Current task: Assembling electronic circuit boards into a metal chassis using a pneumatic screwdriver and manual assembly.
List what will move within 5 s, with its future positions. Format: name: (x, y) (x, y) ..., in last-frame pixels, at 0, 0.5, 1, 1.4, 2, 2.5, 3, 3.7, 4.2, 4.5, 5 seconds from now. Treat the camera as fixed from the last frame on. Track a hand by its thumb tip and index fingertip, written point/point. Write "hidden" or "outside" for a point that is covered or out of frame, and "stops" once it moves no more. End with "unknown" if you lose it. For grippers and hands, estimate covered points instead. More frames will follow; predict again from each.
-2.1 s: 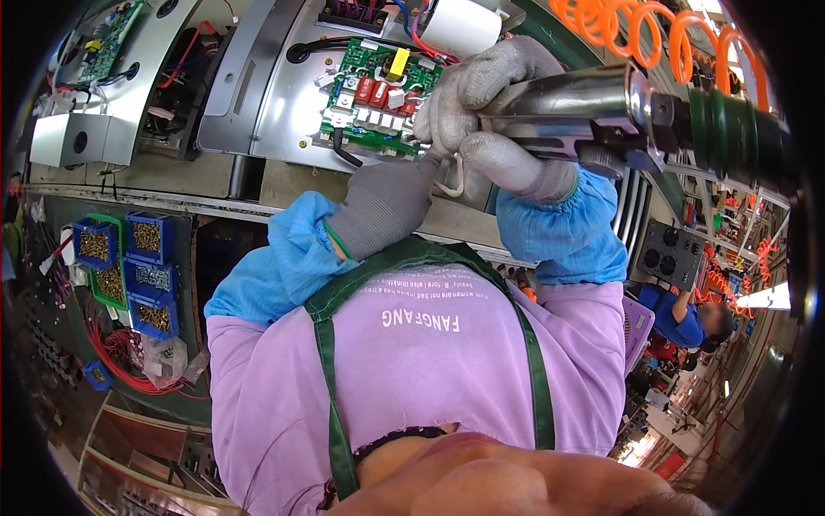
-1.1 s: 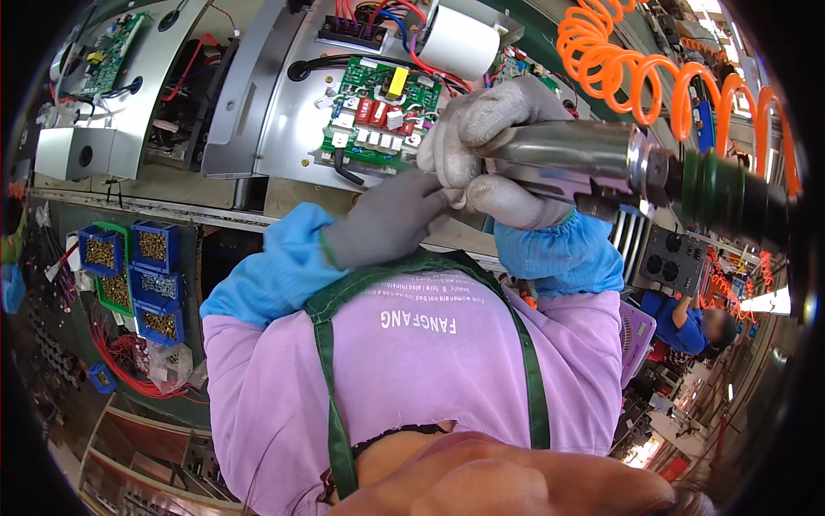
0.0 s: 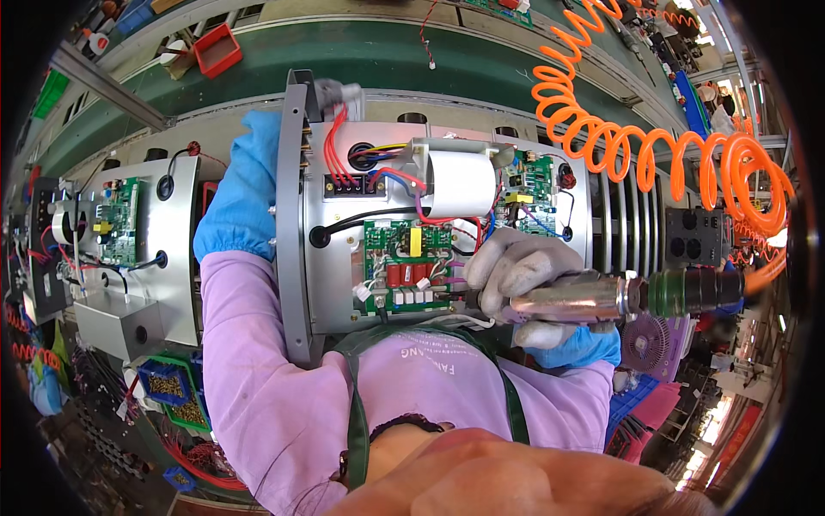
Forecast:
pneumatic screwdriver: (599, 298) (577, 233) (571, 215) (572, 236) (569, 260) (556, 299) (546, 293) (550, 289) (574, 458) (570, 393) (554, 337)
white circuit breaker with red wires: (343, 98) (345, 16) (445, 212) (391, 266) (355, 287) (352, 324) stops
left hand: (351, 95)/(346, 102) (354, 39)/outside (411, 262)/(443, 134) (372, 293)/(405, 200) (336, 304)/(340, 269) (228, 358)/(217, 351) (219, 359)/(214, 355) (199, 368)/(197, 362) (322, 377)/(324, 340) (286, 357)/(285, 333) (208, 377)/(200, 373)
right hand: (528, 349)/(511, 296) (516, 283)/(490, 200) (532, 248)/(514, 171) (532, 283)/(496, 192) (524, 300)/(512, 226) (534, 320)/(513, 246) (522, 318)/(501, 242) (522, 314)/(496, 241) (658, 465)/outside (676, 423)/(676, 422) (656, 373)/(649, 323)

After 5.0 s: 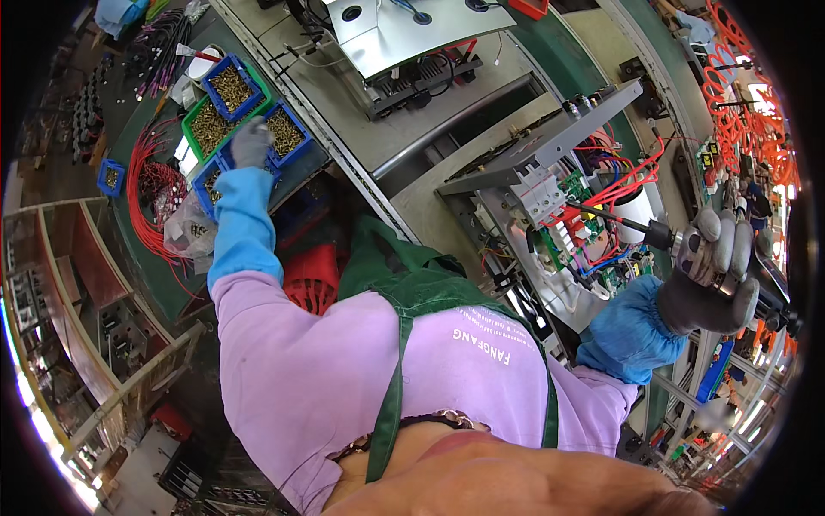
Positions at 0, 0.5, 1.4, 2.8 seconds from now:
pneumatic screwdriver: (715, 258) (700, 253) (721, 289) (718, 321)
left hand: (261, 132)/(257, 123) (282, 135)/(281, 134) (350, 108)/(358, 92) (553, 215)/(567, 173)
right hand: (750, 292)/(759, 241) (733, 287)/(753, 213) (745, 322)/(775, 263) (734, 354)/(781, 305)

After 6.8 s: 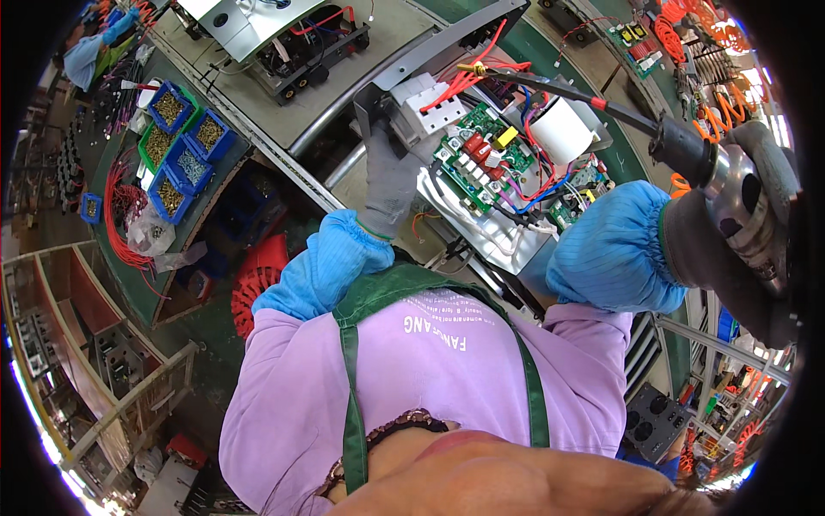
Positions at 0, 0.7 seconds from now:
pneumatic screwdriver: (735, 193) (707, 164)
brass screw: (470, 68) (458, 84)

